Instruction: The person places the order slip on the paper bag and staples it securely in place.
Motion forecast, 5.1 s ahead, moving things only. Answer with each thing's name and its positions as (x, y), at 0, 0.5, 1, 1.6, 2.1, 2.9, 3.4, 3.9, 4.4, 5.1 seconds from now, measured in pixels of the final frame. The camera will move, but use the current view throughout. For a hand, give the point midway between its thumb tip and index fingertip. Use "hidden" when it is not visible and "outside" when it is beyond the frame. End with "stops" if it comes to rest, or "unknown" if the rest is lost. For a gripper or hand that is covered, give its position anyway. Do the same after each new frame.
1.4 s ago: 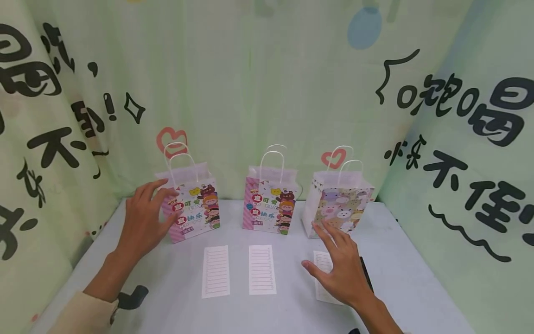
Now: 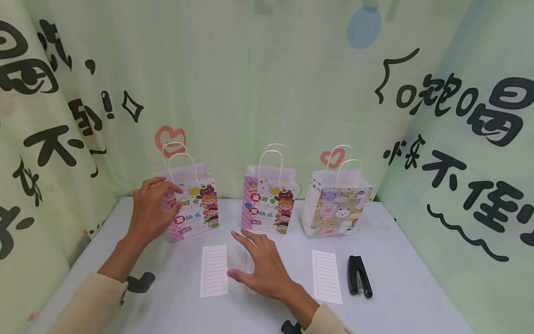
white order slip: (214, 270) (214, 270) (214, 270) (214, 270) (213, 269) (207, 242) (201, 225) (193, 214) (190, 211) (189, 209)
right hand: (237, 249) (222, 255) (222, 261) (224, 261) (223, 257) (215, 235) (210, 219) (202, 207) (199, 204) (209, 205)

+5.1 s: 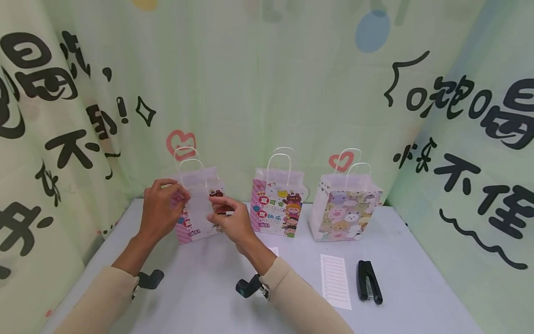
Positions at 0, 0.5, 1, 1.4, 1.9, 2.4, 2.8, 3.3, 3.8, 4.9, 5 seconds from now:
black stapler: (369, 281) (369, 281) (369, 281) (369, 281) (369, 281) (369, 281) (369, 281) (368, 280) (366, 278) (358, 271) (356, 268)
right hand: (218, 207) (238, 215) (267, 223) (295, 232) (329, 240) (357, 251) (368, 263) (365, 268) (364, 267) (360, 269) (357, 265)

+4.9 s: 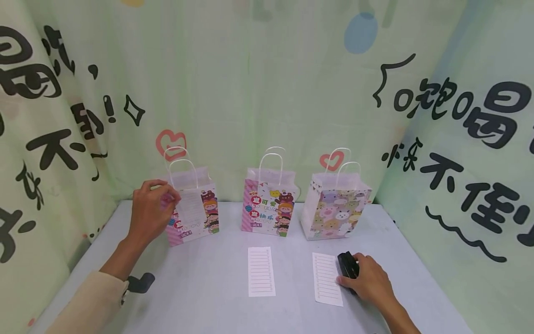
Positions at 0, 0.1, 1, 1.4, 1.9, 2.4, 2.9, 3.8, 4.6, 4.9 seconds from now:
black stapler: (350, 268) (348, 265) (310, 246) (293, 233) (269, 225) (246, 217) (225, 203) (194, 182) (189, 186) (188, 186)
right hand: (351, 266) (348, 262) (310, 242) (293, 232) (270, 224) (246, 216) (226, 206) (195, 186) (192, 190) (192, 190)

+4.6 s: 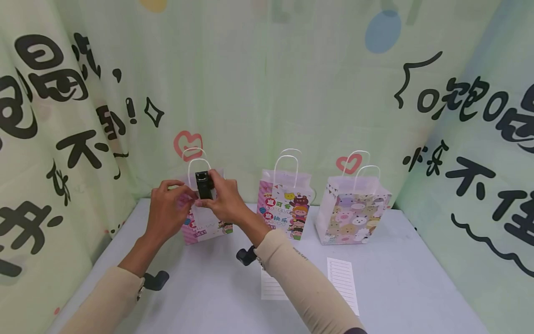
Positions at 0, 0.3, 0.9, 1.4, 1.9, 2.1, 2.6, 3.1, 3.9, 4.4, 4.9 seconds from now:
black stapler: (204, 186) (204, 186) (204, 187) (207, 185) (209, 182) (210, 186) (208, 179) (211, 178) (227, 168) (236, 175) (253, 187)
right hand: (207, 190) (207, 190) (208, 192) (209, 189) (211, 187) (211, 190) (209, 183) (211, 179) (228, 168) (237, 175) (253, 186)

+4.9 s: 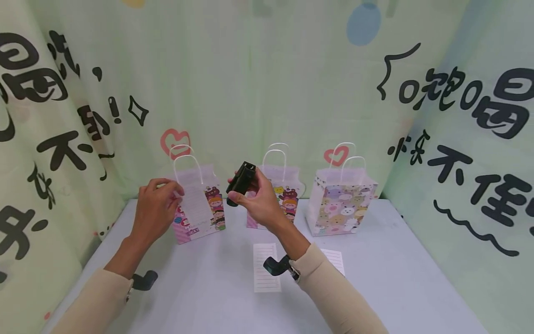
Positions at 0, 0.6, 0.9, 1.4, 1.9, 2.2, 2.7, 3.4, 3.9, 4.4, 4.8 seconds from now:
black stapler: (241, 183) (271, 202) (287, 208) (308, 223) (334, 237) (348, 249) (359, 263) (362, 268) stops
left hand: (190, 197) (185, 194) (182, 191) (206, 189) (234, 188) (245, 189) (259, 187) (266, 186) (268, 187) stops
right hand: (241, 182) (272, 205) (289, 211) (313, 223) (338, 236) (351, 244) (361, 258) (362, 265) (342, 249) (301, 247) (279, 257)

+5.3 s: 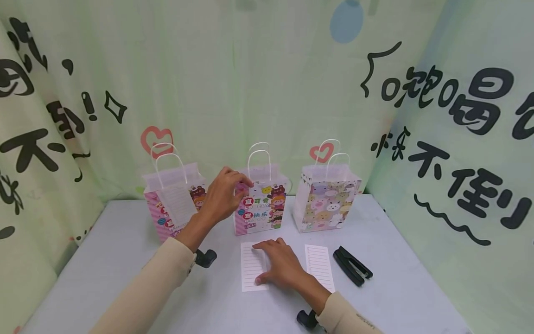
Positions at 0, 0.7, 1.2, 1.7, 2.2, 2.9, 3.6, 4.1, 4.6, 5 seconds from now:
white order slip: (254, 266) (255, 266) (260, 261) (258, 238) (261, 216) (264, 206) stops
right hand: (261, 261) (262, 256) (267, 251) (269, 232) (274, 212) (279, 202) (282, 202) (303, 215) (326, 230) (345, 242)

